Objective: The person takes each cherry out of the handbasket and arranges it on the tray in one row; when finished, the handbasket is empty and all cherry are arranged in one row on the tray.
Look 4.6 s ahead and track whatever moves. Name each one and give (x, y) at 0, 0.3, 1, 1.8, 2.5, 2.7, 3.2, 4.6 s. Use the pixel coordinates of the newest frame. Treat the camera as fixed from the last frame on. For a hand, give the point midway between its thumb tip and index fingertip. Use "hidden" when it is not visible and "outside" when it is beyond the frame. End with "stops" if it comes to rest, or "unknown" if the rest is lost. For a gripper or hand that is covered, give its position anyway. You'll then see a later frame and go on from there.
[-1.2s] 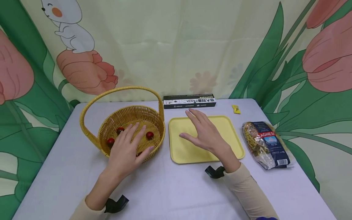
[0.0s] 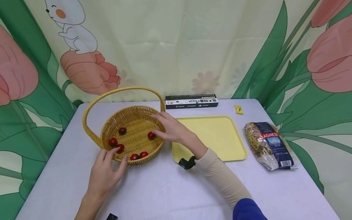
red cherry: (151, 135) (151, 135) (144, 136) (137, 137) (137, 133) (143, 131) (165, 126) (177, 127)
right hand: (153, 124) (149, 127) (150, 137) (137, 139) (137, 136) (142, 134) (167, 128) (179, 127)

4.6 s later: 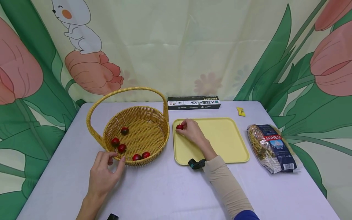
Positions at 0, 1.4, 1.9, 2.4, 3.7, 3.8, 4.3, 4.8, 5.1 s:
red cherry: (146, 155) (146, 155) (146, 155) (146, 155) (147, 141) (149, 138) (166, 132) (181, 129) (189, 127)
right hand: (181, 128) (151, 130) (143, 143) (144, 153) (147, 141) (149, 140) (167, 132) (184, 129) (189, 128)

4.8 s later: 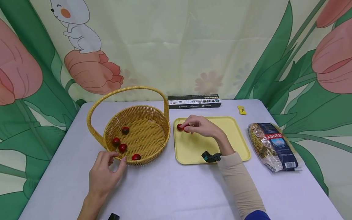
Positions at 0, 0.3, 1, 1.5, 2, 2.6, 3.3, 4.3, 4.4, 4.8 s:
red cherry: (182, 128) (189, 126) stops
right hand: (185, 129) (189, 128) (189, 126) (187, 126) (188, 125) (189, 126) (191, 120) (153, 126) (149, 128) (140, 137)

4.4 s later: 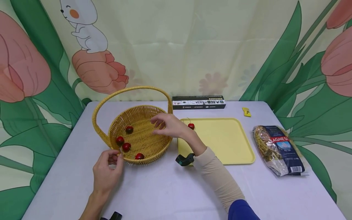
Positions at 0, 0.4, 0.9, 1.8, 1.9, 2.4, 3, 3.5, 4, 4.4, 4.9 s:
red cherry: (139, 156) (139, 156) (139, 156) (138, 156) (138, 156) (141, 148) (151, 138) (169, 133) (185, 127) (193, 123) (198, 123)
right hand: (153, 128) (143, 136) (137, 146) (140, 158) (140, 158) (142, 151) (152, 141) (170, 136) (187, 130) (195, 125) (199, 124)

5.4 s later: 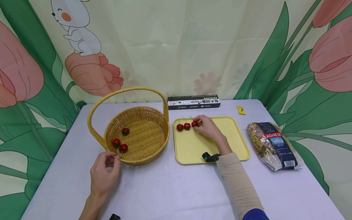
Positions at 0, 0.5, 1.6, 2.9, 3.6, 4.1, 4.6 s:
red cherry: (123, 148) (123, 148) (123, 148) (123, 148) (123, 148) (127, 149) (131, 147)
right hand: (195, 125) (196, 124) (185, 118) (133, 135) (124, 148) (126, 154) (129, 150)

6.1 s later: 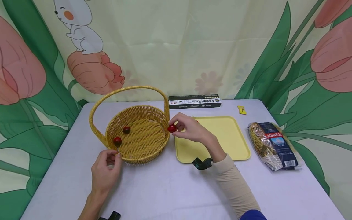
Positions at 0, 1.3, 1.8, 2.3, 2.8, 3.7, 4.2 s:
red cherry: (172, 128) (201, 119) (202, 122) stops
right hand: (173, 131) (203, 119) (204, 122) (204, 122) (205, 117) (186, 115) (162, 119)

